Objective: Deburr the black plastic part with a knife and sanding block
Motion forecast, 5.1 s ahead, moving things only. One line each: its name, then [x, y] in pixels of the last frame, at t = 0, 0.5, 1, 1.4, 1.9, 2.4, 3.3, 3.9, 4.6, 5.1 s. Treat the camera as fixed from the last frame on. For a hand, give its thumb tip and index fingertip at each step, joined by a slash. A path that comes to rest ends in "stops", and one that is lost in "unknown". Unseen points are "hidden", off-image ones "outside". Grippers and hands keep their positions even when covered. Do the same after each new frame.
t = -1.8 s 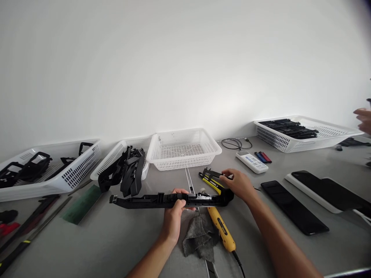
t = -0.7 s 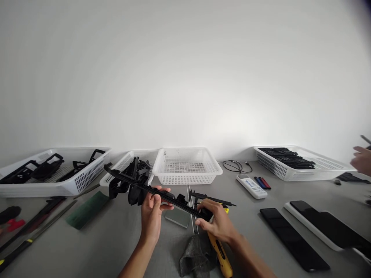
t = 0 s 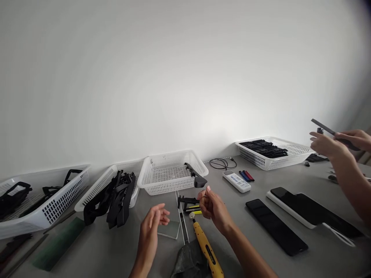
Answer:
long black plastic trim part: [195, 175] [195, 175] [195, 175] [195, 175] [186, 178] [189, 178] [195, 176] [198, 175] stops
long black plastic trim part: [126, 201] [126, 201] [134, 191] [134, 190] [138, 188] [150, 188] [153, 186] [154, 172] [175, 171] [170, 180]
left hand: [160, 210]/[164, 206] [99, 216]/[135, 199] [125, 207]/[134, 198] [121, 205]/[135, 192] [130, 205]/[141, 193] [138, 208]/[153, 195] [167, 224]/[172, 203] [180, 228]/[182, 211] [177, 220]/[176, 221] [177, 223]/[172, 223]
right hand: [205, 187]/[199, 201] [210, 190]/[196, 189] [204, 191]/[200, 200] [223, 180]/[223, 172] [212, 190]/[204, 178] [205, 191]/[202, 179] unknown

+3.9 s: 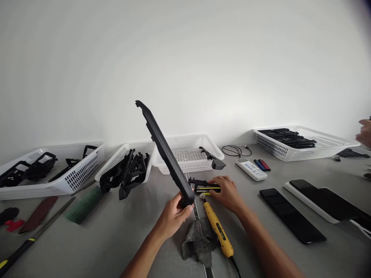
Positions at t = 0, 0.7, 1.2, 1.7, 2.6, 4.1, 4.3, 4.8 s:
long black plastic trim part: [165, 151] [187, 152] [181, 161] [169, 160] [180, 167] stops
black caliper: [205, 184] [208, 182] [208, 181] [199, 174] [195, 178] stops
left hand: [193, 205]/[194, 190] [190, 197]/[187, 198] [188, 200]/[183, 200] [167, 187]/[177, 192] [187, 194]/[182, 187] stops
right hand: [211, 189]/[208, 184] [211, 184]/[213, 188] [210, 184]/[212, 183] [200, 178]/[202, 176] [199, 182]/[193, 178] [194, 181]/[194, 176] stops

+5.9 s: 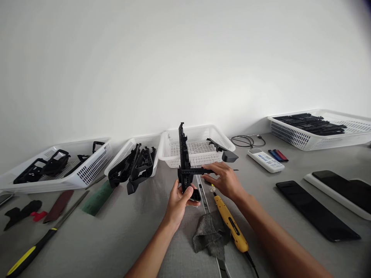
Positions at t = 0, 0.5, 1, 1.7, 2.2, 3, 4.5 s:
long black plastic trim part: [185, 161] [187, 175] [186, 184] [187, 184] [187, 184] [184, 200] [187, 217]
black caliper: [202, 171] [208, 163] [203, 169] [203, 169] [203, 169] [209, 162] [203, 169]
left hand: [193, 186]/[190, 183] [203, 197]/[199, 185] [191, 187]/[192, 187] [193, 188]/[193, 191] [192, 188]/[190, 195] [183, 182]/[184, 175] [187, 183]/[194, 178]
right hand: [203, 174]/[201, 168] [208, 168]/[209, 161] [204, 173]/[204, 167] [206, 172]/[204, 168] [205, 172]/[203, 168] [208, 166]/[211, 161] [204, 173]/[203, 167]

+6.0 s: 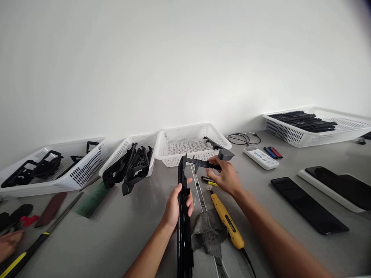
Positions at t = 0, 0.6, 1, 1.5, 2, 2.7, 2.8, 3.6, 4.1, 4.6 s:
long black plastic trim part: [184, 215] [177, 212] [177, 208] [182, 211] stops
black caliper: [206, 164] [209, 172] stops
yellow and black utility knife: [213, 183] [213, 183] [214, 178] [205, 167] [197, 171] [198, 172] [197, 176] [202, 169] [205, 161] [200, 166]
left hand: [181, 182]/[192, 178] [173, 181]/[183, 172] [173, 179]/[181, 172] [186, 182]/[186, 182] [187, 182]/[186, 182] [186, 181]/[184, 183] [185, 181]/[184, 185] [184, 181]/[190, 185] [186, 184]/[188, 186] [185, 186]/[188, 185]
right hand: [208, 169]/[207, 163] [212, 171]/[214, 170] [214, 180]/[216, 179] [203, 166]/[202, 164] [204, 177]/[198, 160] [207, 174]/[201, 168] [205, 176]/[199, 172] [202, 169]/[209, 171] [204, 163]/[210, 165] [203, 166]/[208, 167]

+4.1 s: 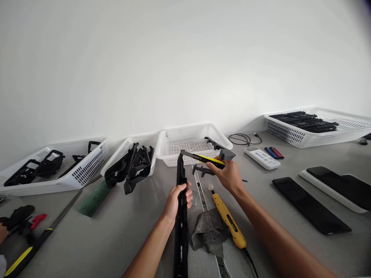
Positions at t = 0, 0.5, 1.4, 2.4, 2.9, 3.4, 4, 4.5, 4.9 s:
long black plastic trim part: [181, 212] [181, 211] [180, 210] [185, 205] [181, 203] [178, 202] [180, 200] [185, 191] [185, 191]
yellow and black utility knife: [207, 160] [202, 166] [204, 164] [203, 168] stops
left hand: [187, 184]/[190, 186] [186, 186]/[189, 185] [185, 188]/[188, 184] [187, 188]/[193, 185] [178, 182]/[193, 179] [175, 180]/[189, 184] [176, 181]/[190, 181] [191, 193]/[192, 179] [191, 192]/[192, 179]
right hand: [206, 163]/[212, 165] [204, 166]/[209, 166] [203, 167]/[210, 167] [206, 165]/[216, 173] stops

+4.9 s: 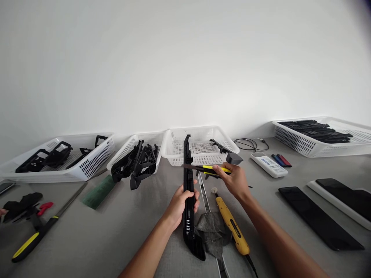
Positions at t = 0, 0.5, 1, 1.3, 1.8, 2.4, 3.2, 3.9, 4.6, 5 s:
long black plastic trim part: [189, 191] [188, 192] [189, 190] [188, 188] [189, 183] [187, 181] [186, 180] [185, 180] [188, 182] [189, 185]
left hand: [195, 193]/[197, 180] [194, 192]/[197, 180] [195, 192]/[196, 183] [194, 190]/[195, 182] [199, 190]/[199, 189] [195, 186]/[196, 184] [193, 186]/[195, 182] [195, 187]/[195, 182] [198, 189]/[198, 184] [196, 188]/[197, 192]

